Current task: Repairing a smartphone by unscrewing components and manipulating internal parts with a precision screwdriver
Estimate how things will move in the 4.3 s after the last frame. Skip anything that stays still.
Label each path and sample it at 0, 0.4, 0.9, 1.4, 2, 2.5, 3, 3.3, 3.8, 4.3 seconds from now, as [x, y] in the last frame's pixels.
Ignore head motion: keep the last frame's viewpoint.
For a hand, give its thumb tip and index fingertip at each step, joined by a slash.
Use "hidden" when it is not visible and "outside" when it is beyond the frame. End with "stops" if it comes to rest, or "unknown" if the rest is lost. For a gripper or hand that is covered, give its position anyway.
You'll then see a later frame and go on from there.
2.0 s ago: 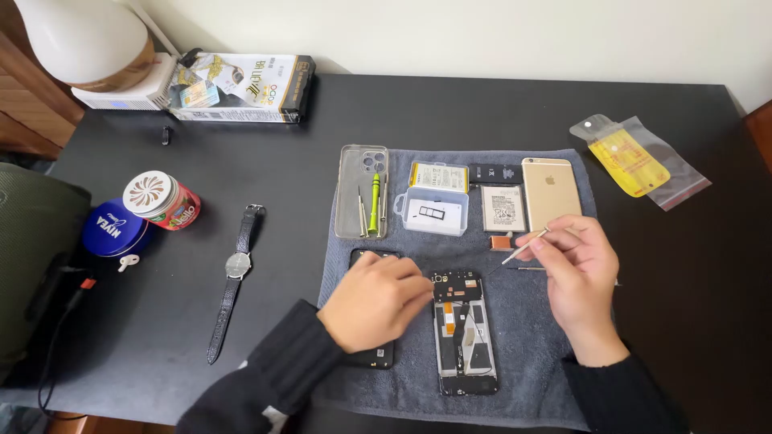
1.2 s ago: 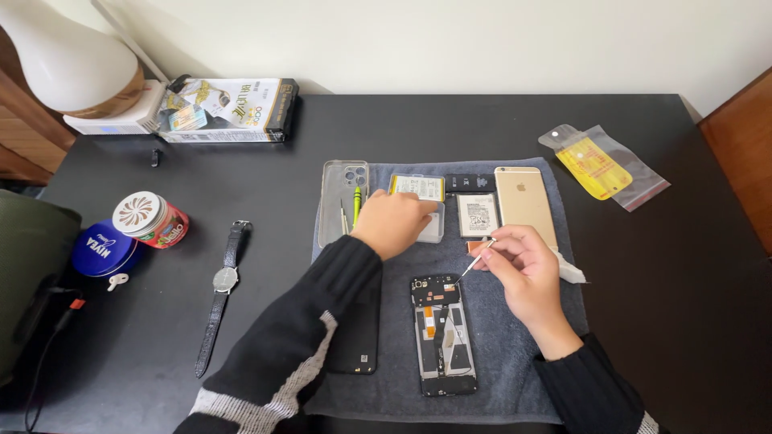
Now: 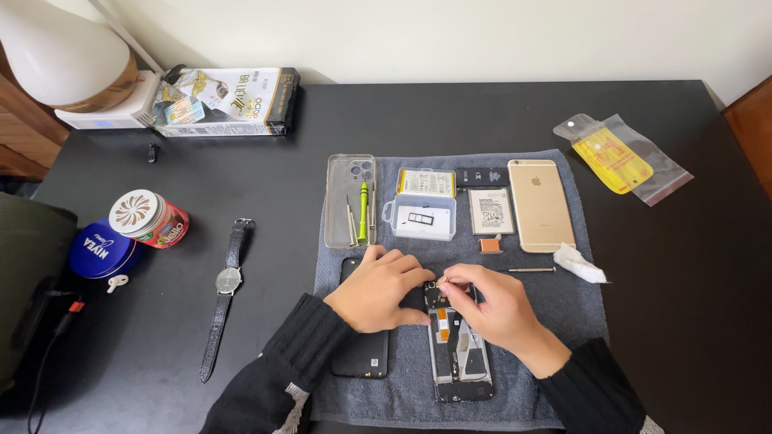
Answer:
left hand: [427, 324]/[425, 281] [433, 333]/[431, 281] [439, 330]/[442, 281] stops
right hand: [445, 284]/[443, 274] [447, 284]/[443, 277] [446, 294]/[452, 287] [454, 284]/[454, 277] [454, 286]/[454, 279] [452, 293]/[451, 289] [452, 291]/[447, 285] stops

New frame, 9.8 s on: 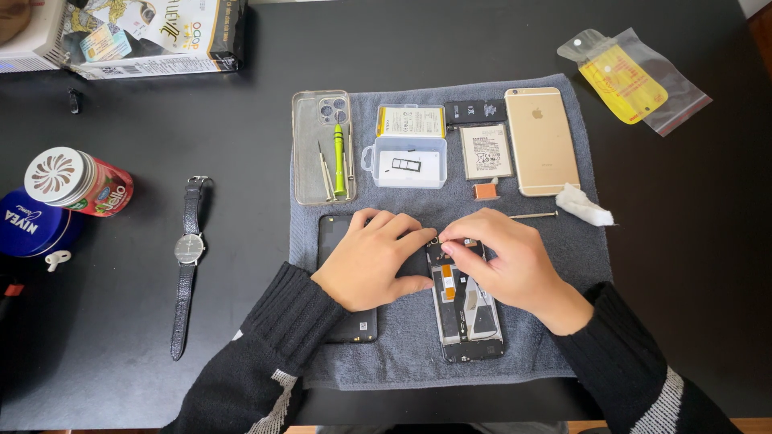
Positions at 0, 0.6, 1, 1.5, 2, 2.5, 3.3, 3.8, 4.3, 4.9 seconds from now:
small silver precision screwdriver: [443, 244] [453, 233] [453, 234] [458, 231] [460, 226] [472, 217] [485, 213] [478, 209] [467, 222] [466, 221]
left hand: [428, 286]/[429, 237] [427, 284]/[430, 236] [426, 284]/[430, 237] [426, 284]/[429, 238] [430, 259]/[421, 256] [384, 212]/[387, 208] [418, 178]/[423, 167] [435, 266]/[423, 228] [442, 278]/[435, 243] [441, 279]/[434, 243]
right hand: [447, 243]/[442, 237] [454, 233]/[456, 222] [454, 232]/[456, 222] [463, 225]/[469, 213] [471, 219]/[480, 204] [484, 211]/[495, 194] [495, 205]/[505, 192] [478, 206]/[484, 196] [472, 215]/[470, 208] [467, 216]/[472, 208]

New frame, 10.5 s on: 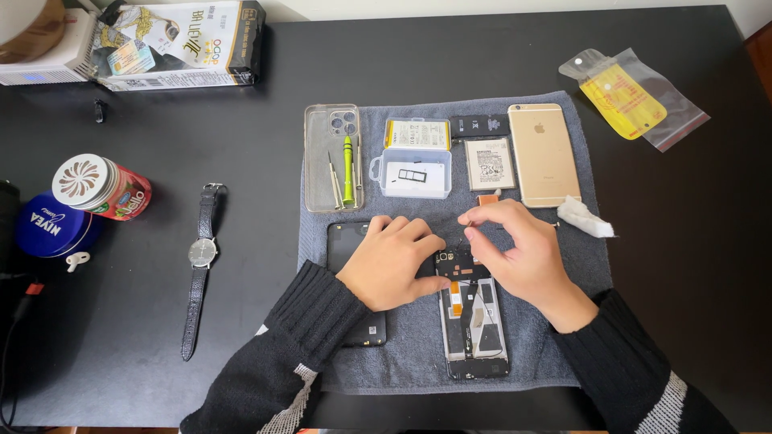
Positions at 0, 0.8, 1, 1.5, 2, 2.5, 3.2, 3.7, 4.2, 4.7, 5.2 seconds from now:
small silver precision screwdriver: [467, 230] [470, 227] [470, 226] [477, 221] [483, 222] [483, 223] [461, 236] [459, 232] [458, 232] [450, 238] [447, 236]
left hand: [443, 284]/[438, 251] [443, 284]/[439, 251] [443, 283]/[439, 250] [450, 273]/[440, 243] [434, 243]/[430, 240] [434, 169]/[431, 172] [437, 270]/[429, 243] [446, 289]/[432, 254] stops
right hand: [470, 228]/[470, 218] [473, 225]/[478, 212] [473, 224]/[478, 209] [480, 223]/[494, 206] [497, 210]/[512, 195] [488, 219]/[501, 205] [465, 237]/[470, 224] [463, 233]/[467, 222] [463, 233]/[467, 221] [453, 234]/[454, 227] [451, 235]/[449, 220]

